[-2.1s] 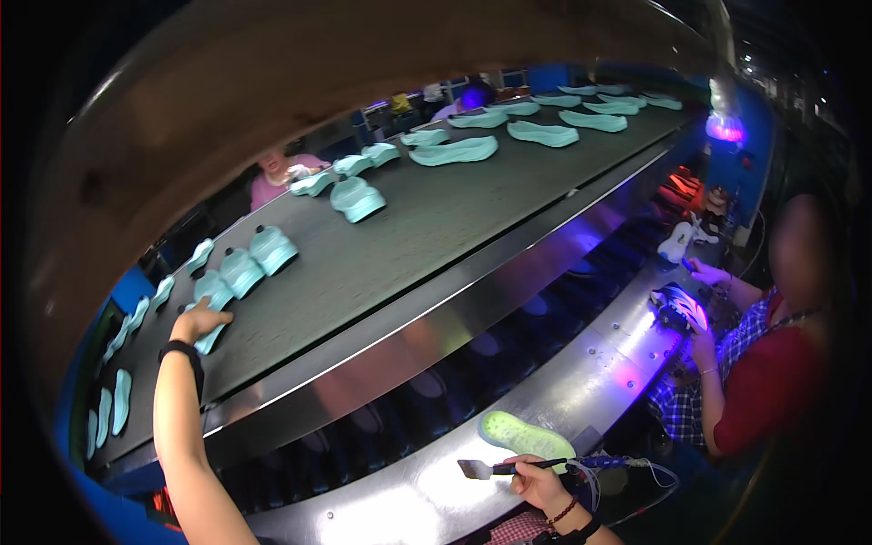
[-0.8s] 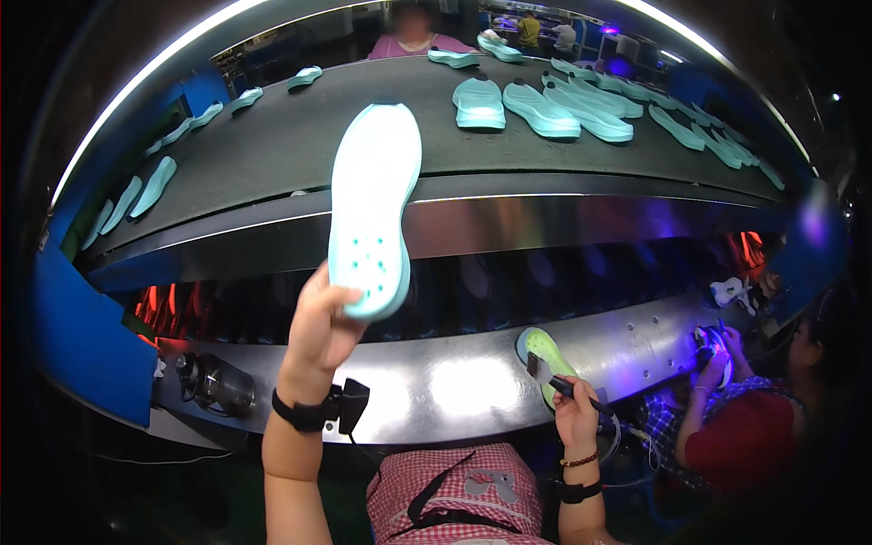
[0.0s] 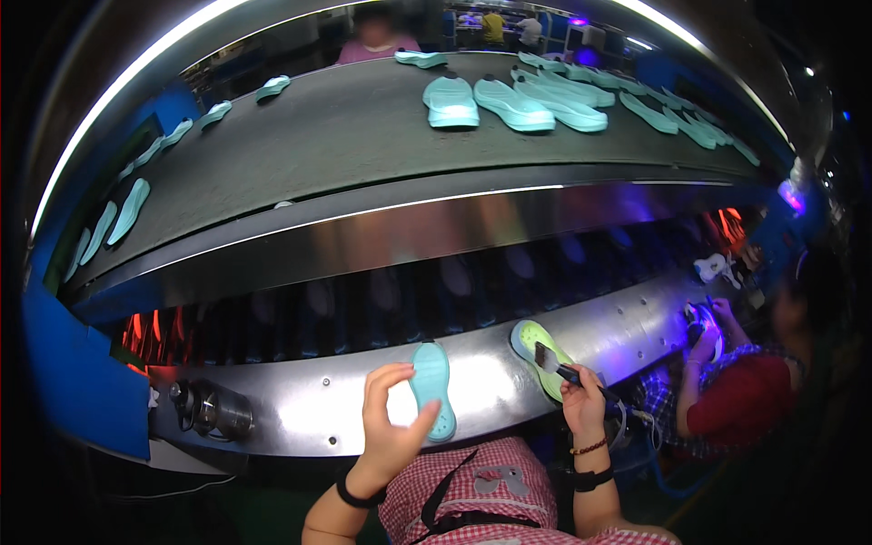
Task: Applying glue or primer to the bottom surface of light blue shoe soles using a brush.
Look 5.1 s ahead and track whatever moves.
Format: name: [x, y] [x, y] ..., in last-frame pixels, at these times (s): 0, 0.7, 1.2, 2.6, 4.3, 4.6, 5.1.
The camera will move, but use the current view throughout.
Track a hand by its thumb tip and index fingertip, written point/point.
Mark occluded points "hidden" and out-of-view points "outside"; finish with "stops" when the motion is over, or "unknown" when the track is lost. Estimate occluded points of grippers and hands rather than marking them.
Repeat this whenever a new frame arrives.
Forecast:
black-handled glue brush: [567, 373] [565, 377] [561, 380] [562, 380] [519, 381] [500, 362] [513, 422]
light blue shoe sole: [432, 391] [466, 379] [466, 379] [466, 379] [492, 396] [489, 400] [456, 384]
left hand: [440, 409]/[408, 369] [471, 419]/[481, 421] [510, 467]/[524, 456] [486, 468]/[521, 429] [422, 376]/[484, 365] [427, 376]/[489, 369] [399, 369]/[453, 355]
right hand: [586, 370]/[576, 367] [583, 375]/[574, 371] [579, 377]/[570, 375] [580, 376]/[570, 374] [527, 386]/[521, 372] [507, 364]/[499, 353] [516, 426]/[504, 414]

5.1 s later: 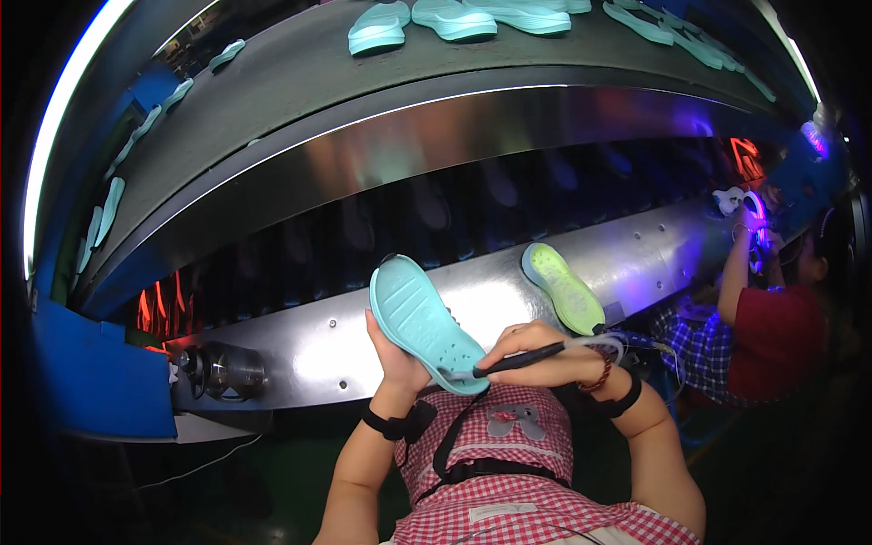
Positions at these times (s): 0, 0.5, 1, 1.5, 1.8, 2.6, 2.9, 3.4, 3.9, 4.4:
black-handled glue brush: [490, 368] [478, 319] [479, 395] [473, 381] [472, 378] [484, 350] [485, 350] [485, 344] [495, 400] [516, 384]
light blue shoe sole: [425, 326] [448, 333] [418, 328] [379, 321] [370, 321] [381, 318] [385, 317] [385, 282] [469, 305] [458, 347]
left hand: [367, 312]/[425, 291] [381, 314]/[438, 291] [359, 321]/[413, 293] [310, 332]/[372, 276] [297, 338]/[356, 278] [308, 330]/[359, 273] [310, 332]/[363, 273] [344, 347]/[399, 294] [410, 323]/[449, 310] [404, 339]/[444, 338]
right hand: [495, 373]/[481, 358] [489, 341]/[476, 322] [487, 386]/[470, 372] [490, 385]/[475, 368] [491, 389]/[478, 375] [494, 369]/[482, 351] [496, 365]/[482, 349] [498, 349]/[485, 336] [511, 402]/[489, 391] [538, 393]/[519, 387]

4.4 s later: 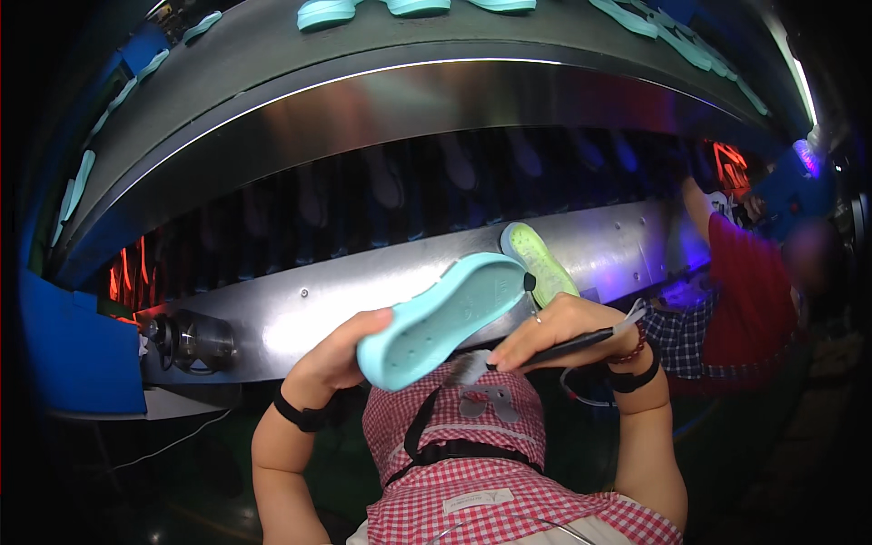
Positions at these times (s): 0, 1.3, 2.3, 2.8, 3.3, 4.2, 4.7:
black-handled glue brush: [504, 361] [447, 394] [497, 346] [458, 331] [436, 376] [454, 376] [478, 361]
light blue shoe sole: [444, 320] [375, 321] [370, 317] [359, 274] [364, 266] [453, 314] [440, 341]
left hand: [389, 308]/[428, 311] [308, 320]/[361, 271] [288, 327]/[336, 263] [307, 314]/[367, 266] [320, 308]/[369, 261] [392, 301]/[431, 300] [401, 327]/[426, 323]
right hand: [526, 371]/[508, 364] [453, 385]/[443, 371] [490, 375]/[477, 359] [480, 336]/[466, 323] [457, 382]/[444, 366] [477, 385]/[459, 378] [507, 371]/[485, 368]

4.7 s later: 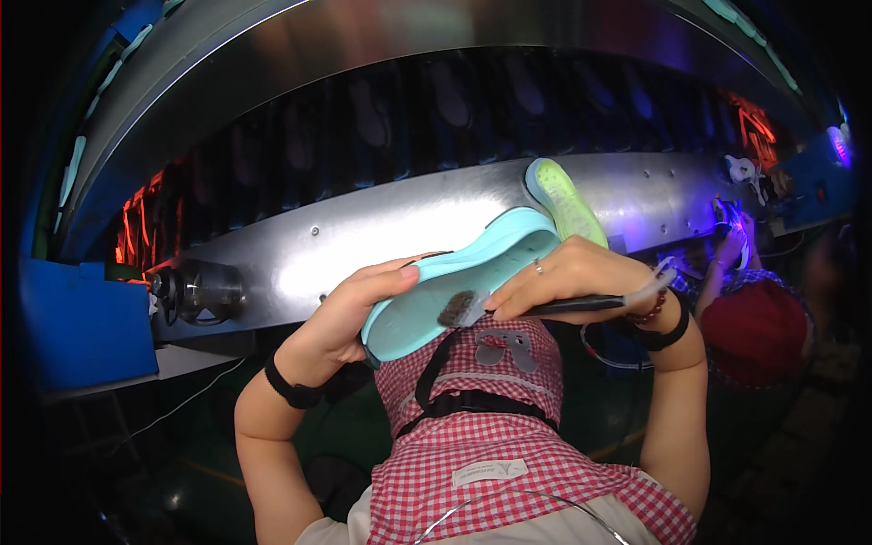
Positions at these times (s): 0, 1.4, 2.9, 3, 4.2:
black-handled glue brush: [504, 308] [479, 231] [536, 242] [536, 242] [547, 244]
light blue shoe sole: [461, 283] [431, 246] hidden hidden hidden
left hand: [417, 267]/[444, 263] [398, 260]/[422, 240] outside outside outside
right hand: [535, 321]/[511, 317] [475, 231]/[473, 217] [549, 240]/[535, 231] [549, 238]/[535, 229] [559, 245]/[546, 238]

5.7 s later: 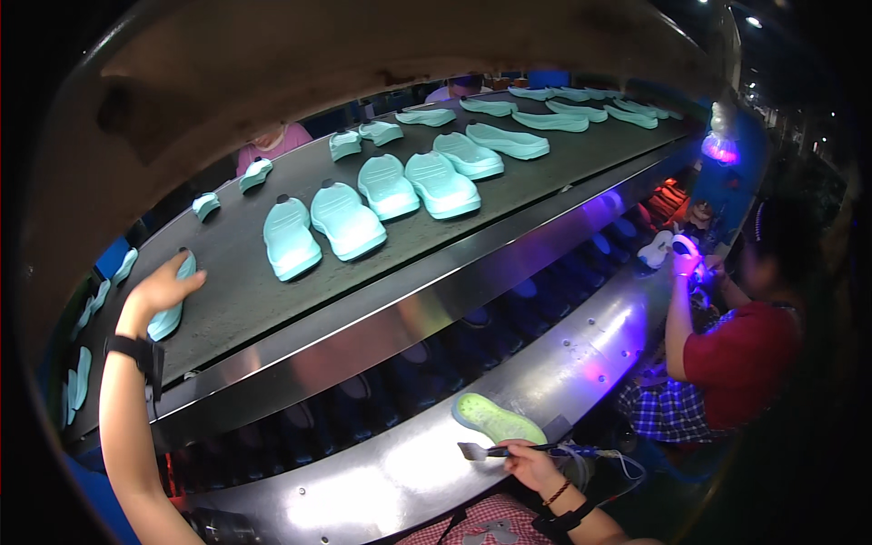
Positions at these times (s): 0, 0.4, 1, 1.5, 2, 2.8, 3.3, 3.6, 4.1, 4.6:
black-handled glue brush: [501, 451] [496, 445] [497, 419] [501, 447] [498, 457] [481, 473] [476, 476] [451, 480] [403, 465] [421, 505]
light blue shoe sole: [172, 300] [172, 301] [180, 305] [181, 383] [395, 502] [406, 507] [402, 508] [418, 490] [417, 497] [391, 498]
left hand: [204, 279]/[187, 251] [170, 344]/[155, 329] [176, 355]/[168, 335] [183, 442]/[181, 420] [390, 518]/[401, 498] [352, 507]/[398, 487] [356, 504]/[392, 490] [358, 487]/[405, 469] [361, 495]/[402, 473] [335, 496]/[380, 474]
right hand: [511, 449]/[501, 446] [508, 442]/[498, 439] [513, 417]/[523, 358] [515, 444]/[527, 403] [512, 454]/[518, 417] [495, 471]/[479, 450] [485, 480]/[475, 468] [459, 483]/[449, 473] [407, 468]/[402, 460] [432, 510]/[420, 500]

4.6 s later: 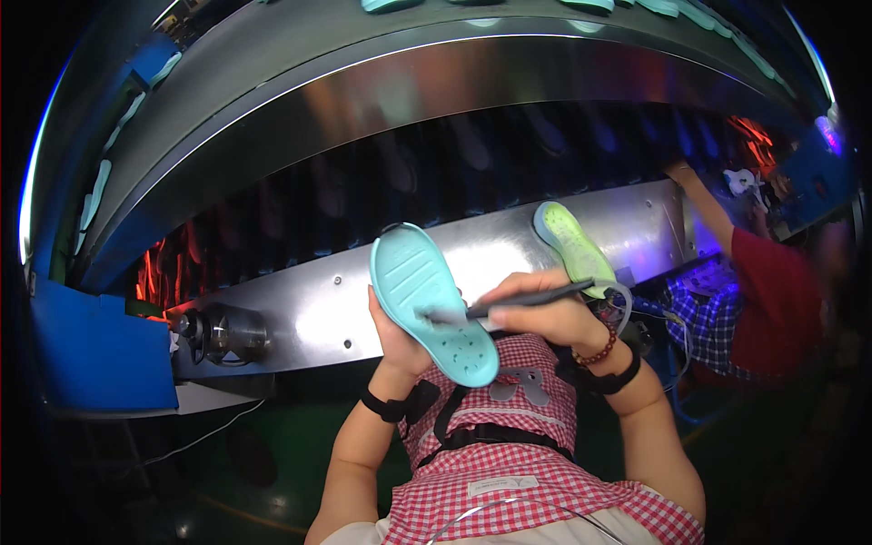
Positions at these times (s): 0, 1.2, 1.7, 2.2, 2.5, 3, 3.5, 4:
black-handled glue brush: [481, 311] [486, 356] [485, 365] [488, 324] [488, 345] [519, 364] [507, 341] [475, 319]
light blue shoe sole: [431, 305] [374, 295] [372, 296] [376, 265] [450, 261] [479, 330] [437, 322] [433, 324]
left hand: [369, 287]/[432, 267] [303, 311]/[361, 251] [298, 316]/[356, 251] [322, 301]/[380, 241] [390, 298]/[437, 278] [439, 320]/[464, 324] [348, 328]/[402, 324] [364, 308]/[435, 280]
right hand: [493, 320]/[481, 304] [496, 353]/[484, 336] [496, 365]/[482, 350] [498, 332]/[485, 316] [505, 366]/[489, 351] [540, 370]/[519, 360] [530, 359]/[517, 345] [481, 334]/[473, 318]

